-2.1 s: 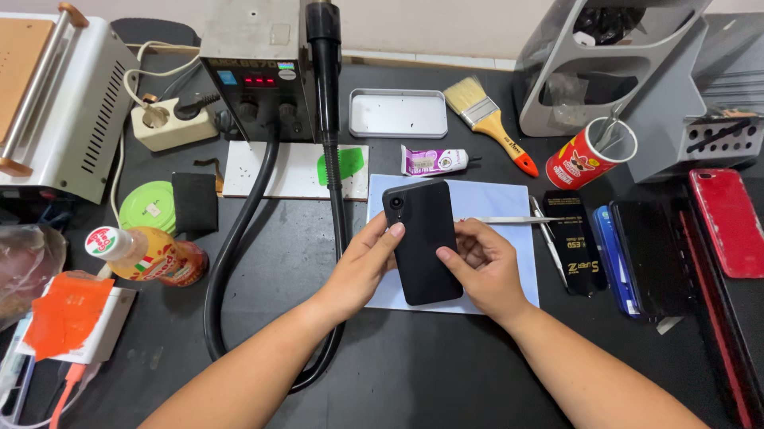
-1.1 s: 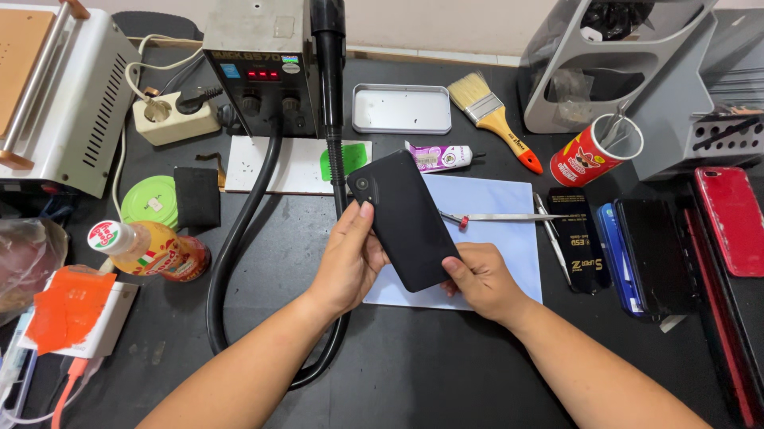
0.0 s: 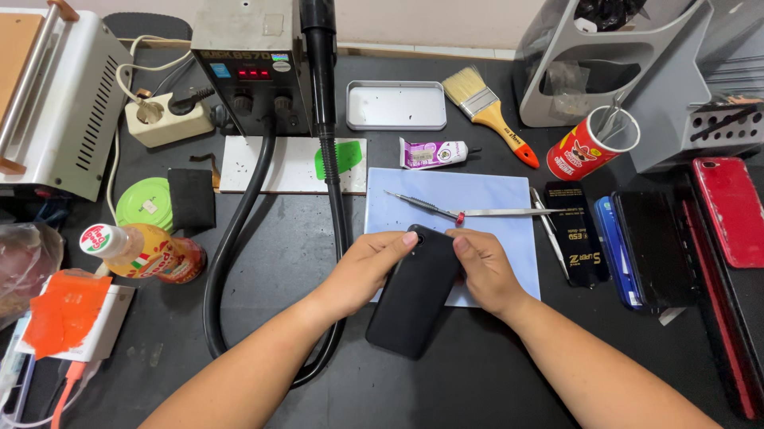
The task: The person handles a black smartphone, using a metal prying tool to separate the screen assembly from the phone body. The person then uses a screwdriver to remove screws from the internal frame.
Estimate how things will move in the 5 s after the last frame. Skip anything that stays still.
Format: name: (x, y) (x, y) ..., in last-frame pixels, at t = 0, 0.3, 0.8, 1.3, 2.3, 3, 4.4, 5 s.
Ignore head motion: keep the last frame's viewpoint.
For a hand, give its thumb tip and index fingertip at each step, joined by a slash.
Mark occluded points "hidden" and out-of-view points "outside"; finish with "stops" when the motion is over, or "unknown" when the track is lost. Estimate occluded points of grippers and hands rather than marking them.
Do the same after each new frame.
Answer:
black smartphone: (414, 291) (415, 295) (417, 275) (432, 253) (444, 235) (452, 210) (461, 195) (455, 186)
left hand: (411, 236)/(432, 255) (410, 238)/(428, 259) (402, 228)/(428, 244) (407, 231)/(432, 247) (404, 231)/(431, 230) (409, 233)/(421, 249) (421, 257)/(432, 241) (419, 254)/(427, 239)
right hand: (456, 236)/(445, 263) (462, 240)/(434, 255) (454, 248)/(442, 276) (458, 244)/(446, 264) (466, 240)/(452, 263) (453, 248)/(444, 272) (430, 269)/(428, 276) (444, 254)/(438, 277)

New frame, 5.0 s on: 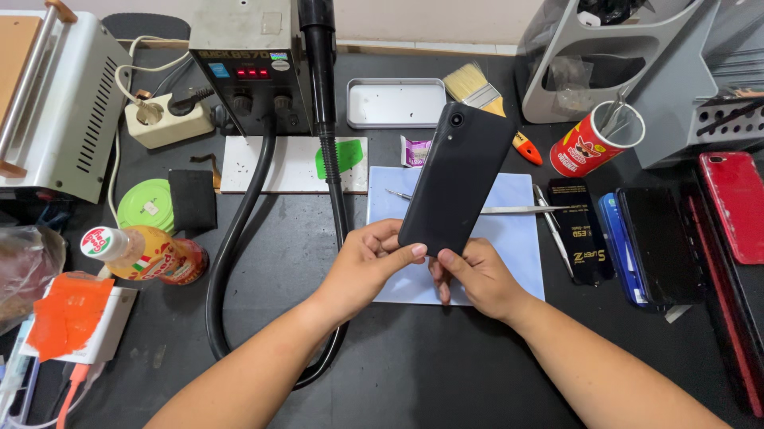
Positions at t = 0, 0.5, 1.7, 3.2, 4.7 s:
black smartphone: (456, 182) (423, 197) (393, 236) (435, 214) (429, 264)
left hand: (419, 252)/(428, 237) (426, 256)/(430, 220) (357, 214)/(386, 206) (402, 229)/(400, 199) (429, 321)/(437, 255)
right hand: (445, 252)/(440, 275) (449, 250)/(439, 241) (445, 278)/(439, 257) (511, 211)/(487, 201) (432, 313)/(447, 296)

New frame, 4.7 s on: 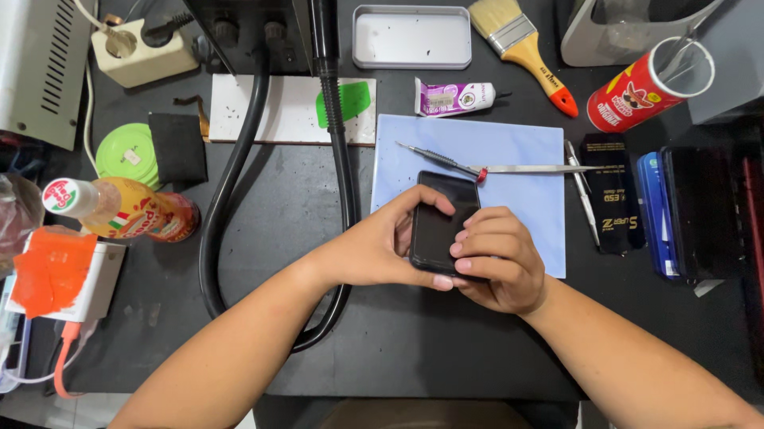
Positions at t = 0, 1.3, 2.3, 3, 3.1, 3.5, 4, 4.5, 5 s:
black smartphone: (444, 225) (446, 232) (453, 201) (453, 202) (453, 201) (448, 200) (450, 203) (421, 176) (419, 189)
left hand: (441, 288)/(453, 215) (445, 296)/(453, 222) (424, 245)/(426, 242) (426, 241)/(430, 240) (428, 242)/(431, 239) (432, 234)/(432, 234) (434, 230)/(431, 233) (424, 205)/(422, 192) (430, 217)/(388, 162)
right hand: (445, 280)/(463, 263) (443, 285)/(458, 269) (463, 223)/(480, 180) (448, 232)/(465, 186) (450, 232)/(467, 181) (454, 229)/(460, 193) (456, 230)/(463, 216) (439, 236)/(450, 209) (441, 229)/(449, 202)

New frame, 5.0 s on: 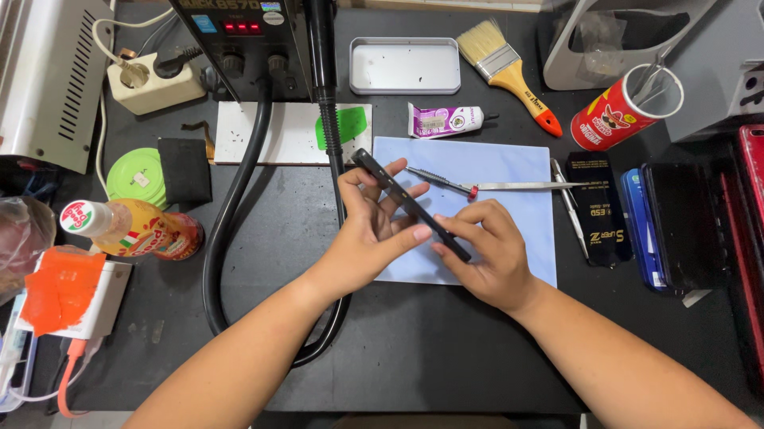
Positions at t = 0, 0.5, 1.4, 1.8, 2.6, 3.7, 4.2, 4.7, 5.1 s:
black smartphone: (412, 206) (411, 212) (378, 224) (382, 225) (394, 231) (405, 241) stops
long metal tweezers: (532, 186) (532, 186) (523, 187) (532, 170) (547, 222) (565, 260) (565, 258) (559, 264) (555, 262)
left hand: (423, 233)/(382, 181) (421, 230)/(384, 185) (401, 218)/(378, 174) (406, 221)/(381, 174) (426, 237)/(411, 183) (439, 255)/(420, 191) stops
right hand: (434, 245)/(441, 218) (426, 258)/(435, 228) (517, 203)/(518, 177) (544, 186)/(551, 176) (483, 207)/(496, 196) (481, 227)/(493, 225) (482, 231)/(495, 223) (476, 237)/(492, 233) (472, 236)/(484, 233)

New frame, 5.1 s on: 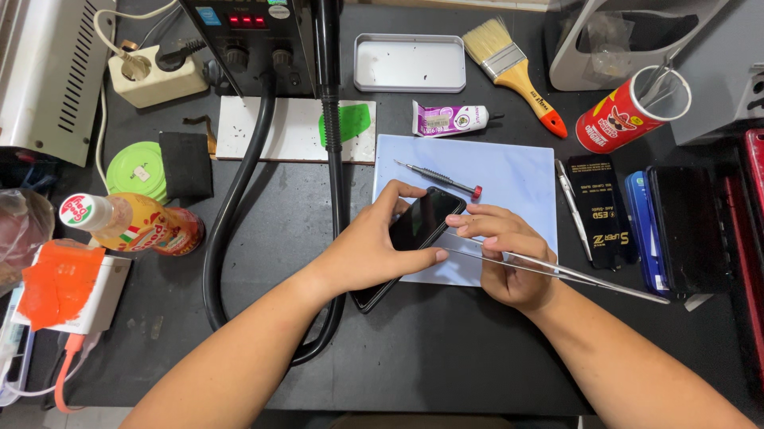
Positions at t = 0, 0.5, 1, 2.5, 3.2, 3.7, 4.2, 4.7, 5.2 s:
black smartphone: (408, 244) (408, 244) (408, 244) (406, 241) (396, 211) stops
long metal tweezers: (561, 271) (558, 273) (556, 271) (589, 184) (506, 154) (493, 169) stops
left hand: (441, 259)/(421, 193) (440, 258)/(420, 194) (440, 257)/(420, 194) (435, 251)/(417, 192) (385, 175)/(428, 191) (379, 175)/(415, 184) stops
right hand: (476, 240)/(489, 239) (475, 242)/(487, 238) (473, 240)/(486, 237) (529, 199)/(547, 175) (514, 165)/(511, 153) (498, 178)/(497, 168) (495, 181)/(501, 170) (492, 175)/(502, 175) (500, 173)/(516, 181)

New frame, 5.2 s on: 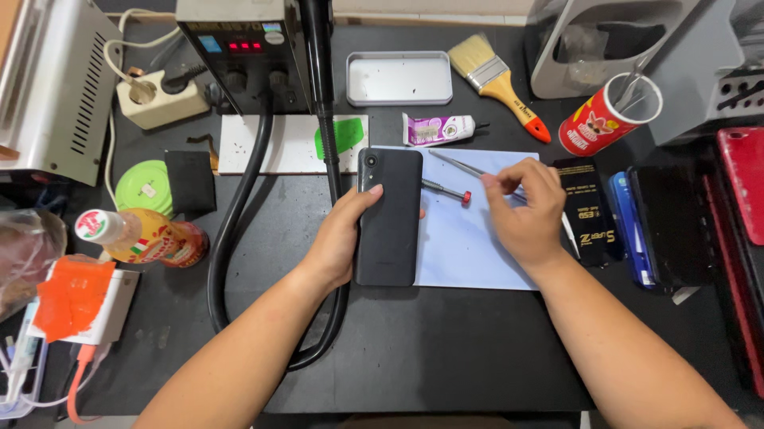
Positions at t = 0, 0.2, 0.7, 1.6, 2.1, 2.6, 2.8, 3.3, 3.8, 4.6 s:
black smartphone: (388, 217) (394, 219) (400, 235) (661, 214) (655, 206) (629, 205) (623, 208) (628, 217) stops
glossy black phone: (670, 225) (670, 225) (670, 225) (670, 225) (670, 225) (670, 225) (670, 225) (670, 225) (664, 208) (615, 229)
left hand: (375, 188)/(405, 188) (383, 191)/(410, 192) (391, 203)/(413, 203) (581, 262)/(593, 233) (583, 242)/(590, 221) (575, 240)/(582, 224) (573, 241)/(580, 222) (576, 240)/(581, 223) (577, 241)/(579, 221) (573, 301)/(586, 235)
right hand: (486, 179)/(501, 185) (476, 191)/(491, 184) (467, 219)/(482, 215) (596, 256)/(641, 205) (587, 247)/(629, 198) (576, 242)/(610, 196) (572, 246)/(606, 201) (644, 232)/(700, 192) (646, 238)/(693, 201) (623, 258)/(660, 187)

